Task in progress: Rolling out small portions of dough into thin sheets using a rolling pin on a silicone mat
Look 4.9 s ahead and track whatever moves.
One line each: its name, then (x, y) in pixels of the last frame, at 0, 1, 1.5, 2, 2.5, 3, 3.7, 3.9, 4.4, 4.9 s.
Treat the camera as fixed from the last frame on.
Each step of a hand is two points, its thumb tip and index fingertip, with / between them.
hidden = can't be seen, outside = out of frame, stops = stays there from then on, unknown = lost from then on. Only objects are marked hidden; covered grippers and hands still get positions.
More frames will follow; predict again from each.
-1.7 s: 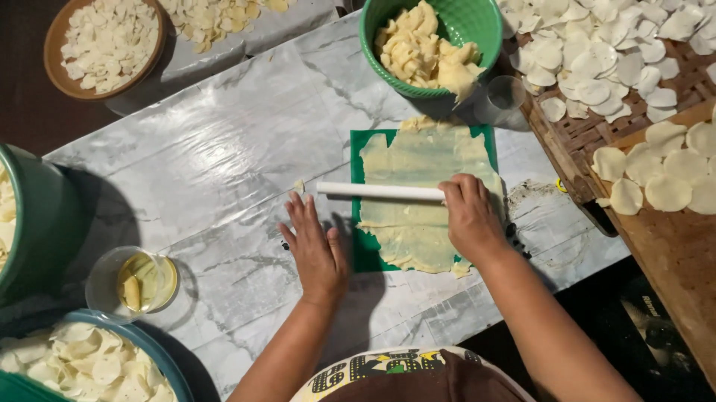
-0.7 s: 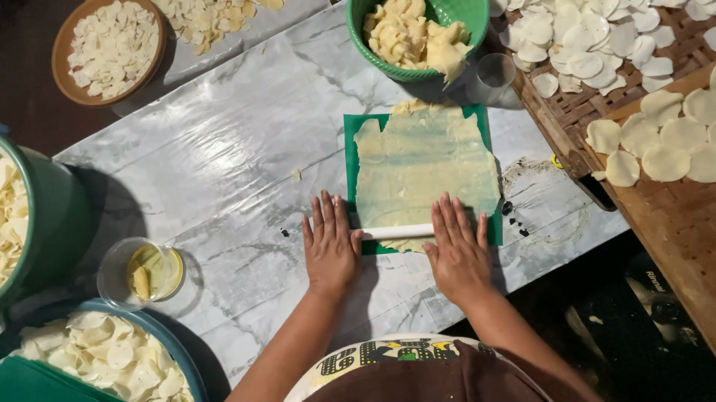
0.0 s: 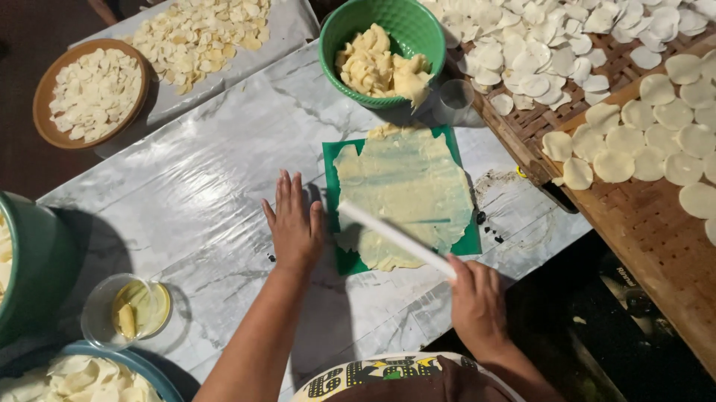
white rolling pin: (405, 243) (418, 193) (430, 142) (430, 142) (430, 142) (430, 142) (493, 188) (399, 199) (335, 174) (319, 167)
small lump of dough: (411, 79) (399, 82) (421, 51) (372, 90) (336, 187) stops
left hand: (317, 204)/(301, 176) (336, 199)/(302, 171) (330, 199)/(302, 173) (329, 198)/(304, 174) (332, 196)/(311, 171) (335, 196)/(305, 169) (328, 198)/(320, 172) (329, 195)/(296, 167) (295, 181)/(277, 154) (320, 174)/(300, 148)
right hand: (453, 279)/(453, 255) (394, 98)/(417, 83) (427, 52)/(431, 39) (373, 106)/(383, 81) (346, 202)/(349, 184) (370, 214)/(369, 204) (506, 243)/(517, 231) (453, 250)/(449, 223) (386, 205)/(373, 189) (371, 205)/(374, 177)

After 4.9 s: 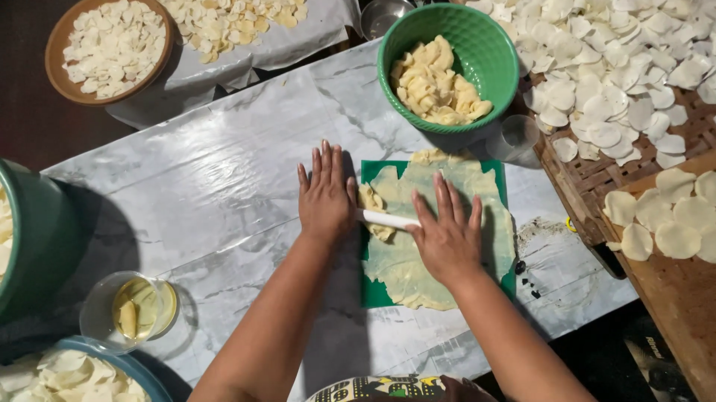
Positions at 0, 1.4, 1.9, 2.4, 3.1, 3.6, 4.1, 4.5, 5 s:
white rolling pin: (395, 221) (408, 259) (380, 294) (353, 363) (384, 227) (381, 222) (389, 258) (393, 276) (404, 270)
left hand: (354, 184)/(336, 152) (350, 219)/(341, 183) (358, 232)/(348, 195) (324, 305)/(340, 281) (344, 189)/(345, 173) (353, 201)/(342, 160) (356, 224)/(345, 184) (385, 294)/(355, 249) (356, 205)/(334, 172)
right hand: (406, 229)/(413, 199) (415, 243)/(431, 213) (419, 252)/(433, 221) (420, 321)/(411, 298) (429, 210)/(430, 187) (416, 218)/(430, 188) (414, 238)/(432, 205) (429, 272)/(421, 252) (428, 234)/(433, 210)

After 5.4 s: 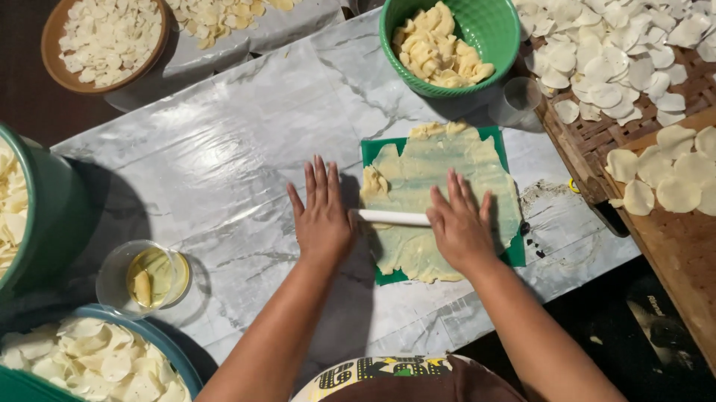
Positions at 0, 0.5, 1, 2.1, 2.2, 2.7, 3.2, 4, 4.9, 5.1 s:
white rolling pin: (397, 218) (400, 232) (402, 244) (397, 184) (389, 183) (389, 190) (389, 208) (379, 160) (386, 177) (378, 181)
left hand: (349, 207)/(334, 164) (358, 214)/(344, 173) (369, 216)/(348, 182) (340, 185)/(348, 161) (350, 173)/(342, 143) (352, 189)/(340, 155) (349, 217)/(335, 181) (338, 137)/(318, 106) (345, 169)/(324, 138) (337, 147)/(314, 114)
right hand: (426, 210)/(433, 182) (423, 214)/(430, 181) (423, 212)/(431, 180) (427, 196)/(416, 172) (408, 185)/(416, 154) (406, 206)/(420, 167) (404, 237)/(412, 197) (379, 164)/(398, 127) (387, 196)/(402, 157) (393, 152)/(398, 134)

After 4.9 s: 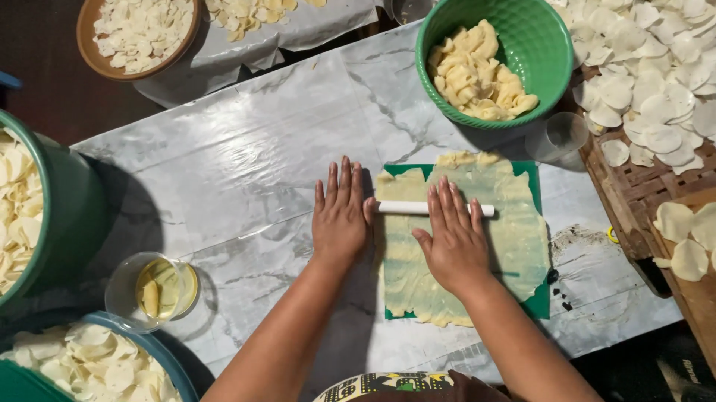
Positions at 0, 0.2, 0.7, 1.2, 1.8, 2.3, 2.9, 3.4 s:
white rolling pin: (412, 208) (403, 211) (410, 225) (408, 182) (419, 204) (423, 209) (436, 175) (436, 172)
left hand: (372, 197)/(354, 164) (366, 174)/(346, 140) (377, 229)/(372, 198) (379, 147)/(362, 118) (385, 204)/(370, 168) (385, 206)/(373, 172) (406, 177)/(395, 149) (404, 173)/(390, 144)
right hand: (411, 226)/(429, 188) (420, 183)/(426, 166) (425, 234)/(415, 221) (395, 175)/(413, 142) (463, 166)/(458, 143) (461, 196)/(457, 192) (477, 178)/(473, 155) (454, 181)/(472, 145)

